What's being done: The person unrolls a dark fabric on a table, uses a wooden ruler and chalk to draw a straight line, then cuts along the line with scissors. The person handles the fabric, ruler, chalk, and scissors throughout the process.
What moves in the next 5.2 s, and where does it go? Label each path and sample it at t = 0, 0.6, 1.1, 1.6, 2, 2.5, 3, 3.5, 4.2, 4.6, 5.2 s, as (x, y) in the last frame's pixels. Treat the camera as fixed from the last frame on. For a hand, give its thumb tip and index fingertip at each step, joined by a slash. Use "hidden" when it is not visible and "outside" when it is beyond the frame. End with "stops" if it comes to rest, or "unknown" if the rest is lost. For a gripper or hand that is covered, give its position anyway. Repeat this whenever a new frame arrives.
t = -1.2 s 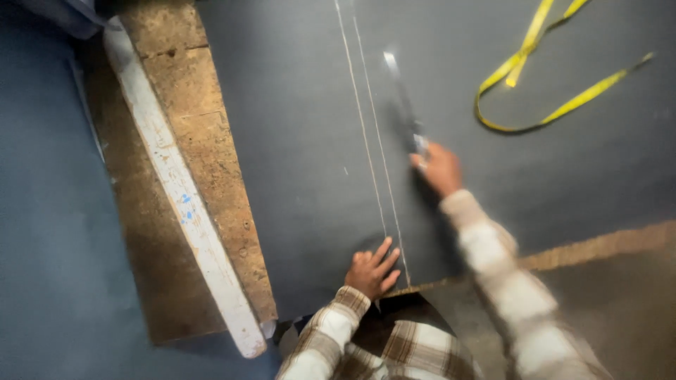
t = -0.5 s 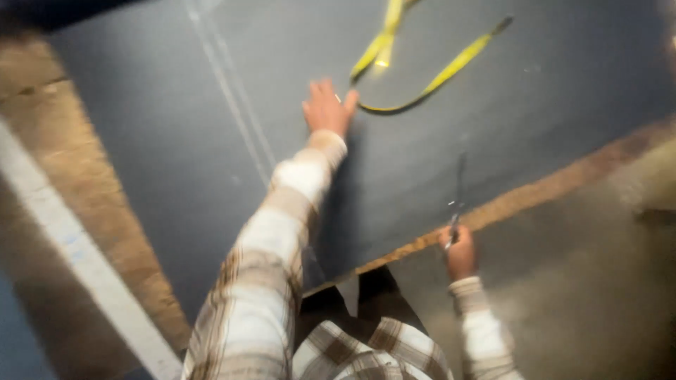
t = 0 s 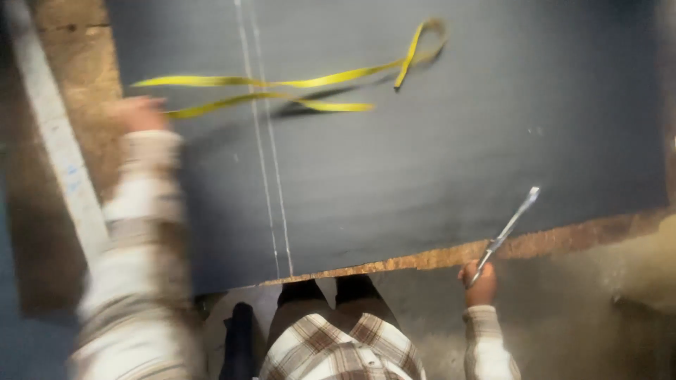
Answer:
metal scissors: (501, 239) (435, 126) (427, 131) (434, 220) (516, 276) (538, 263) (555, 276) (554, 355) (540, 269) (540, 260) (549, 279)
yellow measuring tape: (296, 87) (84, 161) (86, 166) (97, 221) (109, 229) (130, 239) (143, 258) (168, 317) (249, 320) (241, 306) (243, 328)
dark gray fabric roll: (391, 127) (391, 127) (373, 152) (382, 158) (393, 158) (390, 151) (394, 156) (397, 193) (390, 182) (390, 182) (396, 202)
left hand: (160, 106)/(142, 113) (161, 183)/(166, 164) (187, 182)/(183, 147) (200, 247)/(195, 213) (206, 246)/(196, 222) (205, 292)/(209, 310) (221, 301)/(215, 297) (226, 361)/outside (228, 300)/(234, 305) (223, 283)/(227, 296) (233, 309)/(232, 322)
right hand: (466, 264)/(466, 267) (437, 162)/(450, 149) (436, 160)/(443, 142) (440, 252)/(446, 233) (488, 260)/(483, 262) (505, 249)/(500, 263) (514, 282)/(526, 278) (516, 364)/(521, 353) (506, 263)/(509, 273) (511, 243)/(502, 254) (507, 287)/(510, 283)

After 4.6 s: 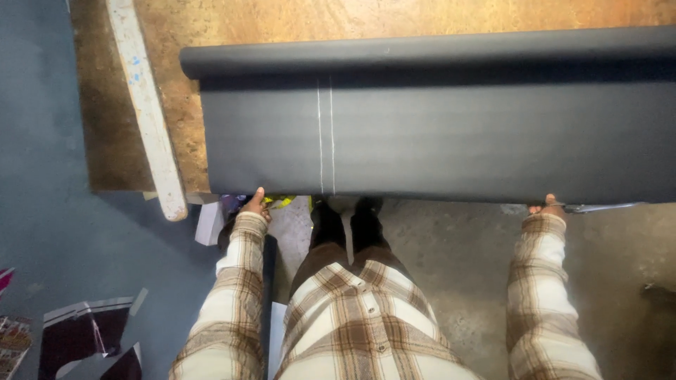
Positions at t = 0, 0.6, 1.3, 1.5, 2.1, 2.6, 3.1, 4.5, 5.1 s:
metal scissors: (581, 209) (586, 233) (559, 284) (557, 285) (539, 214) (571, 70) (488, 96) (606, 207) (607, 211)
yellow measuring tape: (279, 202) (277, 229) (278, 289) (282, 291) (290, 242) (296, 247) (292, 243) (299, 202) (316, 205)
dark gray fabric roll: (433, 118) (435, 141) (429, 194) (431, 200) (431, 176) (434, 150) (425, 105) (456, 88) (450, 85)
left hand: (262, 185)/(264, 199) (268, 214)/(265, 228) (277, 269)/(268, 282) (278, 273)/(271, 287) (282, 231)/(276, 234) (280, 255)/(278, 258) (274, 253)/(273, 257) (275, 191)/(259, 176) (288, 190)/(274, 165)
right hand: (552, 191)/(541, 201) (538, 236)/(542, 234) (533, 290)/(529, 286) (530, 293)/(527, 289) (500, 223)/(503, 225) (520, 81)/(516, 81) (467, 136)/(470, 133) (564, 188)/(559, 205) (569, 211)/(572, 202)

